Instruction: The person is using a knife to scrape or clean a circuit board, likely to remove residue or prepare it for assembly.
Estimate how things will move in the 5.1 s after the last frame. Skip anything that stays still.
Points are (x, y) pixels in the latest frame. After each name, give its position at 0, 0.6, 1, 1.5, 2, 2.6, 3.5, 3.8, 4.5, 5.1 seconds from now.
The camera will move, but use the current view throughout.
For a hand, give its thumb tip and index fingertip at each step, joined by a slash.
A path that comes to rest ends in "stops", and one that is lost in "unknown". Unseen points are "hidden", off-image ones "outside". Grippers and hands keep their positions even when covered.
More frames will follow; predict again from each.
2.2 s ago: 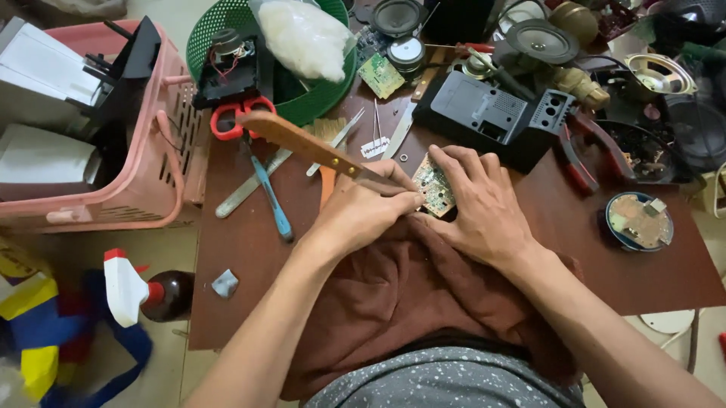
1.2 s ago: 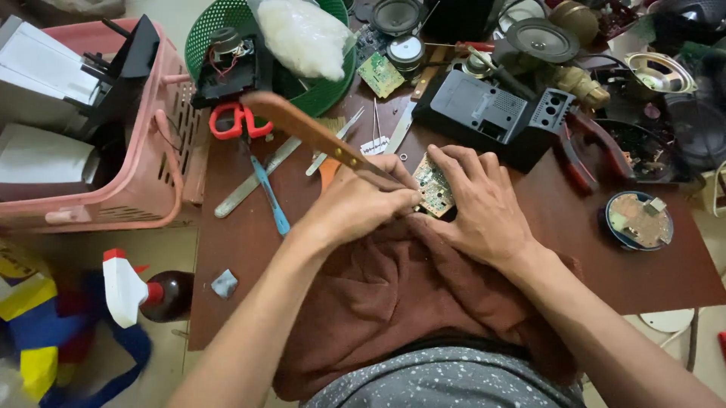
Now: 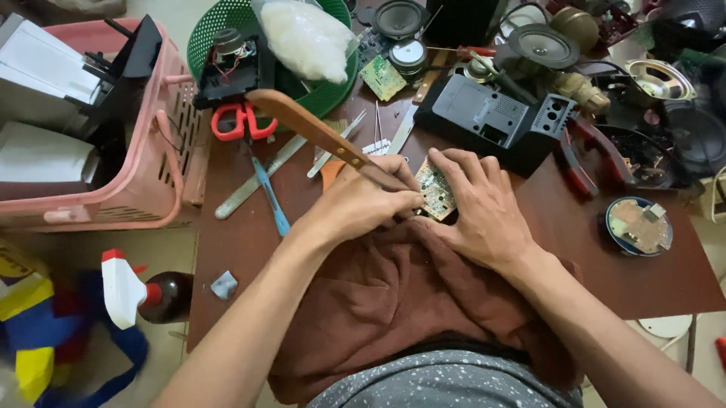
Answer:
wooden-handled knife: (335, 144) (333, 172) (346, 126) (335, 161) (331, 227) (415, 295) (337, 199) (402, 259) (389, 262) (382, 273)
left hand: (415, 207)/(418, 200) (416, 204)/(419, 200) (425, 199)/(421, 190) (423, 199)/(418, 194) (411, 203)/(403, 201) (425, 225)/(426, 210) (414, 198)/(414, 198) (409, 215)/(417, 207) (417, 207)/(421, 193) (415, 206)/(420, 204)
right hand: (417, 224)/(432, 149) (416, 222)/(433, 149) (419, 224)/(432, 150) (418, 221)/(434, 148) (415, 218)/(433, 143) (424, 214)/(452, 164) (419, 215)/(446, 167) stops

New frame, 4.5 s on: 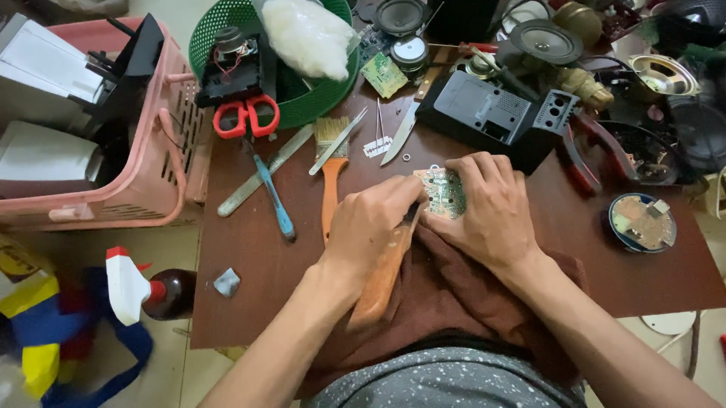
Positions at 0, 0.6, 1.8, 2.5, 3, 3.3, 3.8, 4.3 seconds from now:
wooden-handled knife: (391, 258) (384, 269) (349, 211) (429, 258) (367, 209) (336, 154) (343, 147) (358, 185)
left hand: (419, 204)/(424, 189) (418, 202)/(422, 200) (415, 193)/(414, 189) (426, 215)/(421, 193) (418, 192)/(413, 189) (418, 184)/(417, 182) (416, 185)/(417, 182) (423, 195)/(419, 193)

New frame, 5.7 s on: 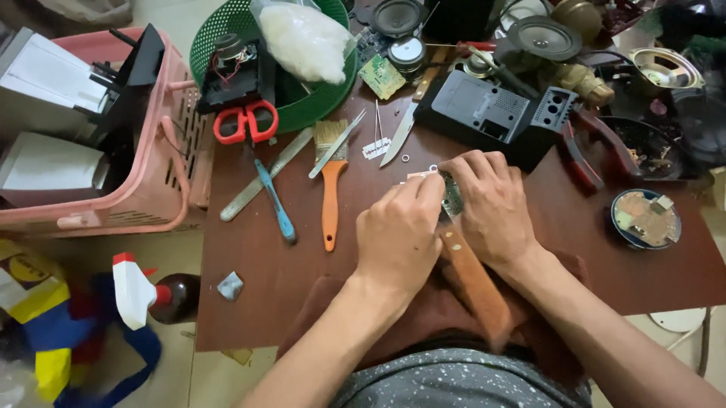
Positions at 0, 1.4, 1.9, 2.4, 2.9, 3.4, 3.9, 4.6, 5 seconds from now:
wooden-handled knife: (467, 266) (478, 275) (481, 284) (404, 250) (345, 134) (340, 113) (313, 179) (302, 203) (315, 189)
small green and tan circuit board: (442, 189) (439, 188) (440, 186) (436, 189) (436, 196) (435, 204) (416, 189) (420, 181) (420, 179)
left hand: (417, 211)/(433, 199) (419, 211)/(438, 203) (420, 207)/(440, 205) (431, 197)/(432, 195) (417, 182)/(415, 180) (422, 184)/(415, 177) (401, 218)/(397, 219) (398, 196)/(393, 198) (410, 192)/(407, 192)
right hand: (446, 198)/(441, 168) (471, 203)/(444, 170) (475, 200)/(444, 166) (464, 210)/(453, 182) (420, 215)/(452, 180) (414, 232)/(434, 171) (447, 231)/(458, 170) (418, 215)/(444, 152) (412, 212)/(435, 161)

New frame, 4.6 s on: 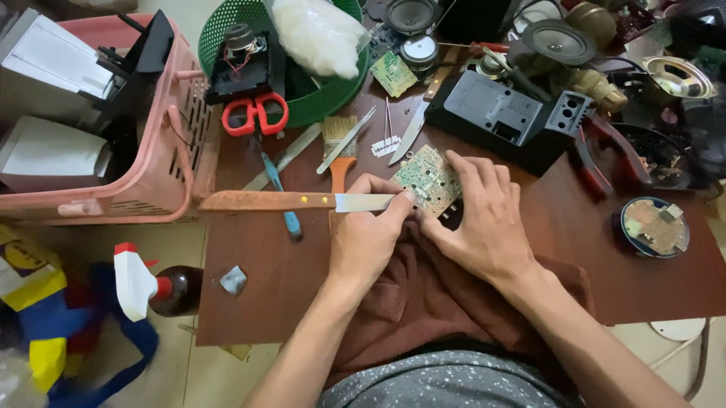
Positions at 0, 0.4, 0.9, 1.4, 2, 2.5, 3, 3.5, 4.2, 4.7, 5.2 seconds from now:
wooden-handled knife: (309, 201) (322, 187) (322, 192) (336, 198) (314, 196) (322, 151) (325, 156) (306, 183) (305, 181) (308, 166) (313, 184)
left hand: (406, 196)/(400, 198) (419, 192)/(415, 192) (415, 194)/(410, 194) (421, 196)/(416, 198) (410, 192)/(405, 193) (413, 184)/(404, 182) (418, 184)/(410, 181) (401, 181)/(395, 181) (397, 187)/(392, 187) (401, 183)/(396, 181) (403, 182)/(397, 180)
right hand: (424, 215)/(453, 152) (418, 212)/(443, 161) (421, 214)/(444, 161) (418, 213)/(445, 163) (414, 210)/(445, 163) (414, 208)/(446, 161) (416, 208)/(446, 160) (412, 210)/(447, 165) (414, 212)/(445, 156) (414, 207)/(443, 155) (410, 202)/(445, 155)

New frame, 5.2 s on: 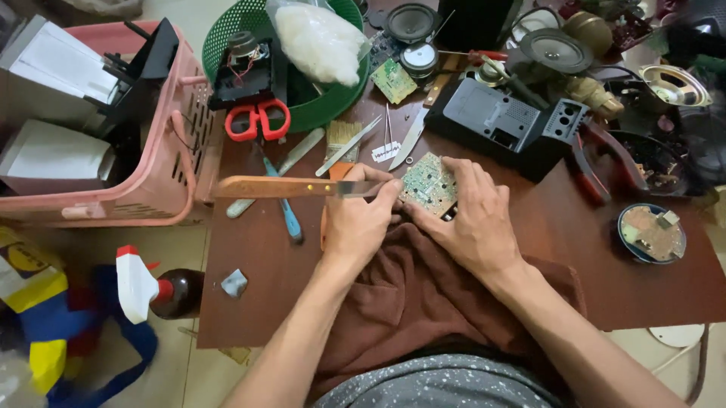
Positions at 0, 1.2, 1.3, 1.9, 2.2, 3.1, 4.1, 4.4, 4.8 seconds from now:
wooden-handled knife: (312, 187) (343, 214) (354, 217) (335, 177) (339, 203) (328, 192) (319, 191) (343, 201) (364, 215)
left hand: (400, 186)/(394, 184) (401, 190)/(403, 191) (404, 188)/(409, 189) (405, 187)/(405, 188) (402, 189)/(402, 191) (403, 189)/(401, 187) (400, 190)/(400, 188) (407, 191)/(405, 193) (409, 191)/(409, 192)

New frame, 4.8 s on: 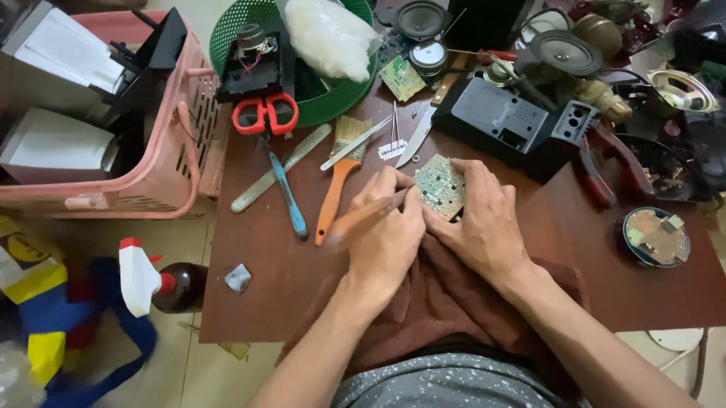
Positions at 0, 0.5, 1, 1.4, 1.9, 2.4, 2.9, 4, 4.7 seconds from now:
wooden-handled knife: (370, 213) (321, 202) (362, 228) (331, 185) (317, 177) (317, 185) (319, 170) (316, 174) (369, 131)
left hand: (416, 190)/(416, 192) (407, 187)/(406, 187) (419, 194)/(419, 193) (411, 192)/(412, 192) (408, 193)/(406, 191) (409, 195)/(408, 192) (407, 194)/(405, 191) (409, 189)/(405, 189) (433, 199)/(431, 196)
right hand: (420, 210)/(452, 162) (416, 207)/(451, 162) (416, 210)/(452, 163) (416, 210)/(453, 164) (416, 211)/(450, 163) (418, 210)/(453, 162) (421, 213)/(452, 159) (418, 212)/(466, 147) (436, 220)/(445, 157)

